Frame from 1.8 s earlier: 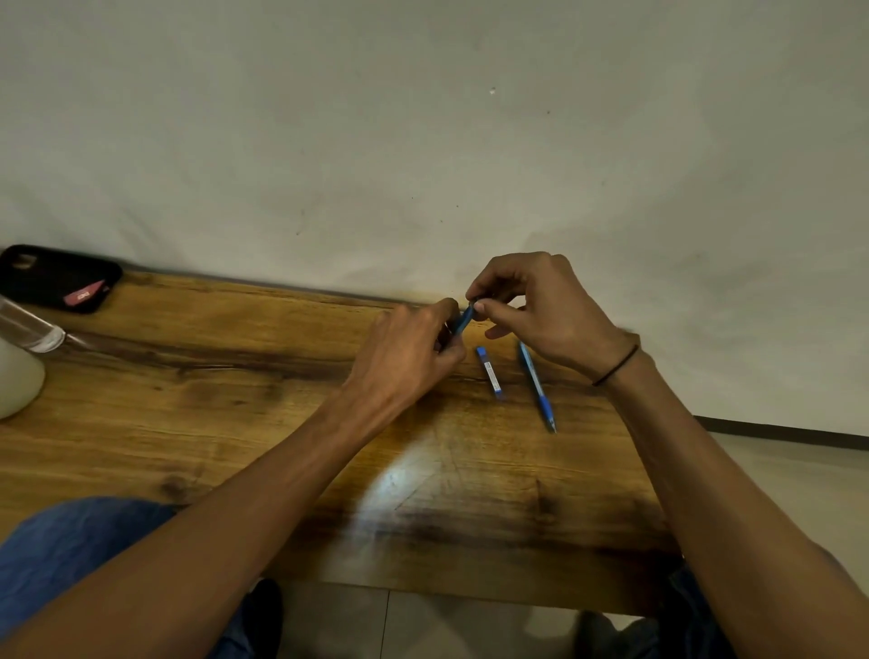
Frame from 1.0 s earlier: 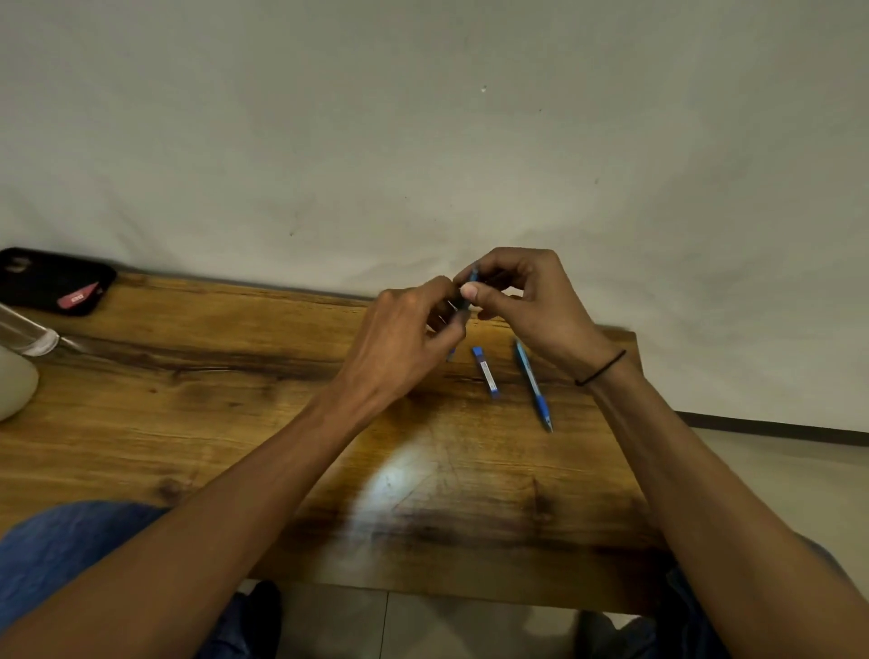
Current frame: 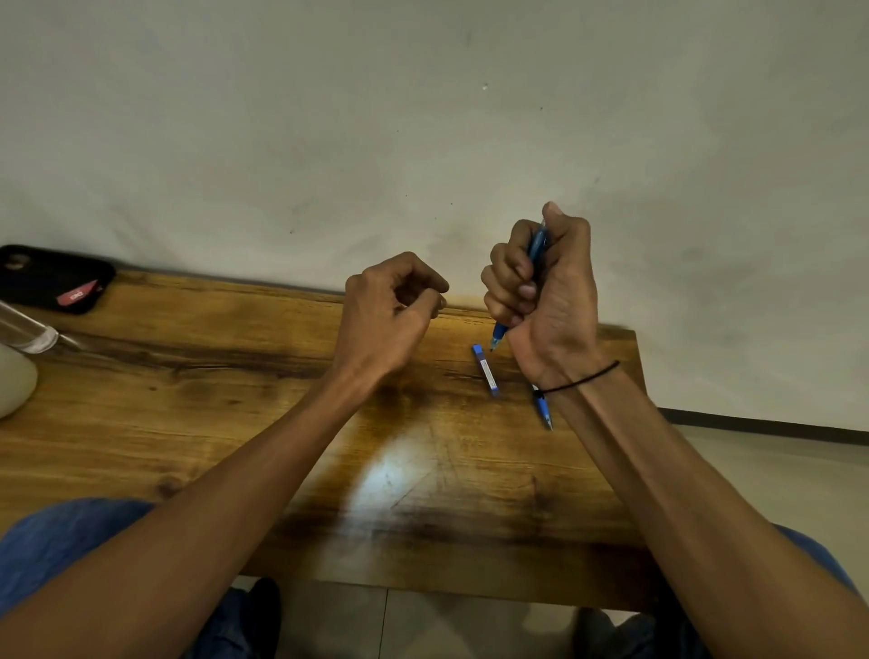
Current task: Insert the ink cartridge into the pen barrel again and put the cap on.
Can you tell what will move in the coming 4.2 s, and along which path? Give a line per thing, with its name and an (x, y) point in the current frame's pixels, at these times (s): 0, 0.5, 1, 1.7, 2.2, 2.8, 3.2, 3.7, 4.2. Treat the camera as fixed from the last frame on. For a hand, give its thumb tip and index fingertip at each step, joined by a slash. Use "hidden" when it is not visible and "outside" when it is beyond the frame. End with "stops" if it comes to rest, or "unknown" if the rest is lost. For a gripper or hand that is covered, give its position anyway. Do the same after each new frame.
blue mechanical pencil: (519, 285) (523, 281) (532, 281) (535, 275) (540, 273) (580, 242) (610, 213) (642, 174) (650, 164)
left hand: (433, 294)/(447, 287) (434, 295)/(448, 290) (438, 296)/(448, 290) (436, 296)/(447, 289) (439, 297)/(448, 290) (441, 296)/(449, 286) (450, 291)/(460, 282) (448, 267)/(462, 257) (450, 259)/(466, 246)
right hand: (541, 211)/(529, 271) (553, 208)/(537, 270) (571, 208)/(556, 266) (576, 204)/(562, 262) (583, 201)/(566, 259) (638, 173)/(615, 233) (676, 124)/(653, 198) (731, 37)/(702, 150) (738, 13)/(709, 126)

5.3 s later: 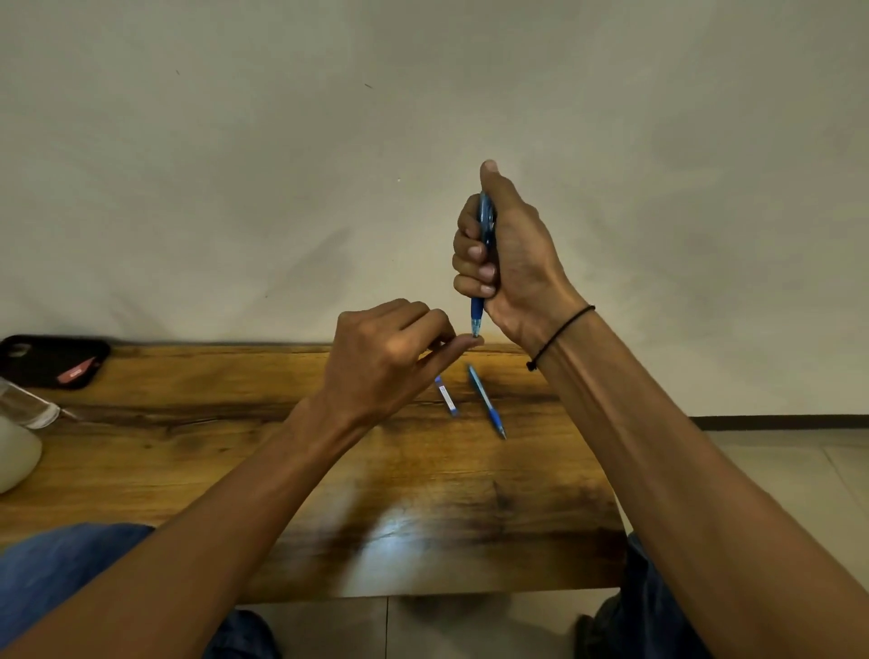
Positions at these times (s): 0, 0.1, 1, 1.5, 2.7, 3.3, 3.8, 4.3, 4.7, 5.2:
blue mechanical pencil: (483, 261) (482, 258) (487, 259) (484, 267) (477, 270) (487, 266) (473, 246) (481, 263) (488, 267) (494, 265)
left hand: (470, 333)/(435, 334) (468, 330)/(433, 332) (439, 338)/(427, 337) (435, 335)/(426, 331) (433, 333)/(428, 327) (436, 337)/(434, 329) (430, 338)/(430, 330) (427, 339)/(427, 331) (429, 340)/(428, 330) (434, 342)/(433, 333)
right hand: (488, 170)/(479, 235) (486, 169)/(479, 239) (498, 191)/(495, 248) (492, 201)/(489, 255) (485, 206)/(481, 260) (497, 197)/(492, 255) (494, 183)/(470, 232) (492, 202)/(480, 241) (499, 210)/(493, 245) (508, 211)/(502, 240)

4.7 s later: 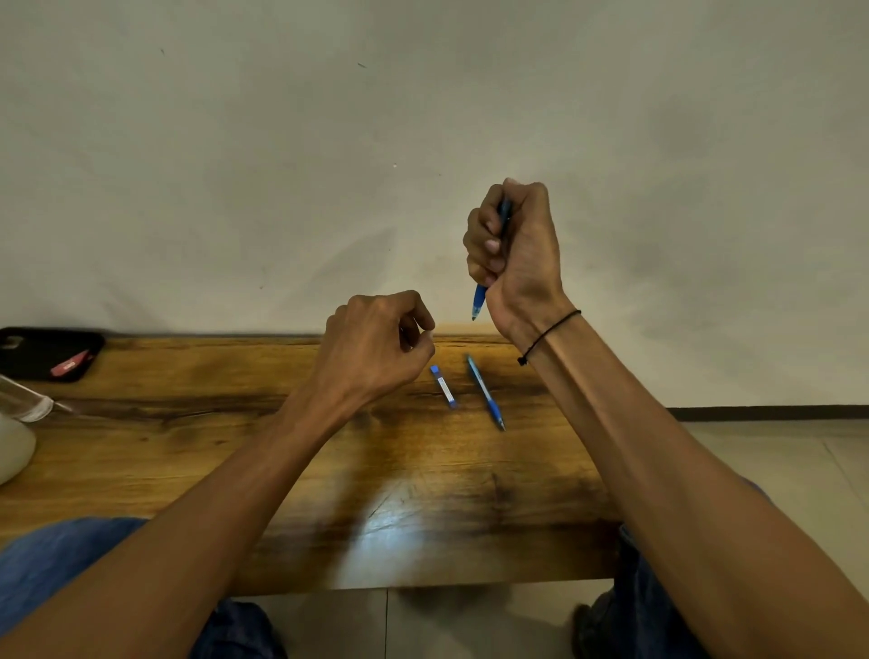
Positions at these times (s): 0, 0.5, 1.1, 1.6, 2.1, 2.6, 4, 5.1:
blue mechanical pencil: (492, 255) (498, 253) (511, 250) (512, 245) (511, 245) (513, 249) (514, 254) (513, 256)
right hand: (503, 196)/(497, 233) (513, 197)/(507, 227) (545, 197)/(538, 224) (547, 188)/(542, 217) (546, 190)/(540, 221) (548, 193)/(544, 224) (549, 198)/(546, 229) (548, 202)/(546, 229)

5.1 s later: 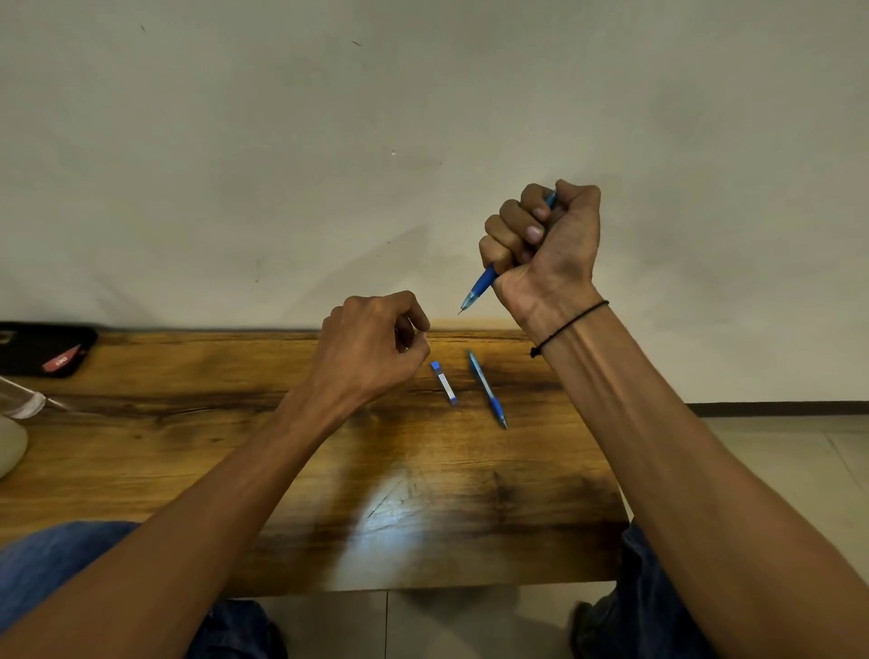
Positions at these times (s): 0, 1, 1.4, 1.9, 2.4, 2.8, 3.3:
blue mechanical pencil: (509, 250) (514, 249) (465, 286) (417, 318) (421, 379) (417, 394) (416, 395)
left hand: (424, 334)/(425, 324) (428, 335)/(428, 324) (414, 292)/(426, 303) (423, 333)/(414, 331) (394, 354)/(384, 355) (397, 356)/(387, 356) (391, 351)/(382, 348)
right hand: (547, 193)/(544, 222) (548, 189)/(538, 218) (495, 226)/(455, 244) (413, 308)/(422, 312) (416, 371)/(426, 365) (414, 385)/(420, 376) (426, 362)/(430, 364)

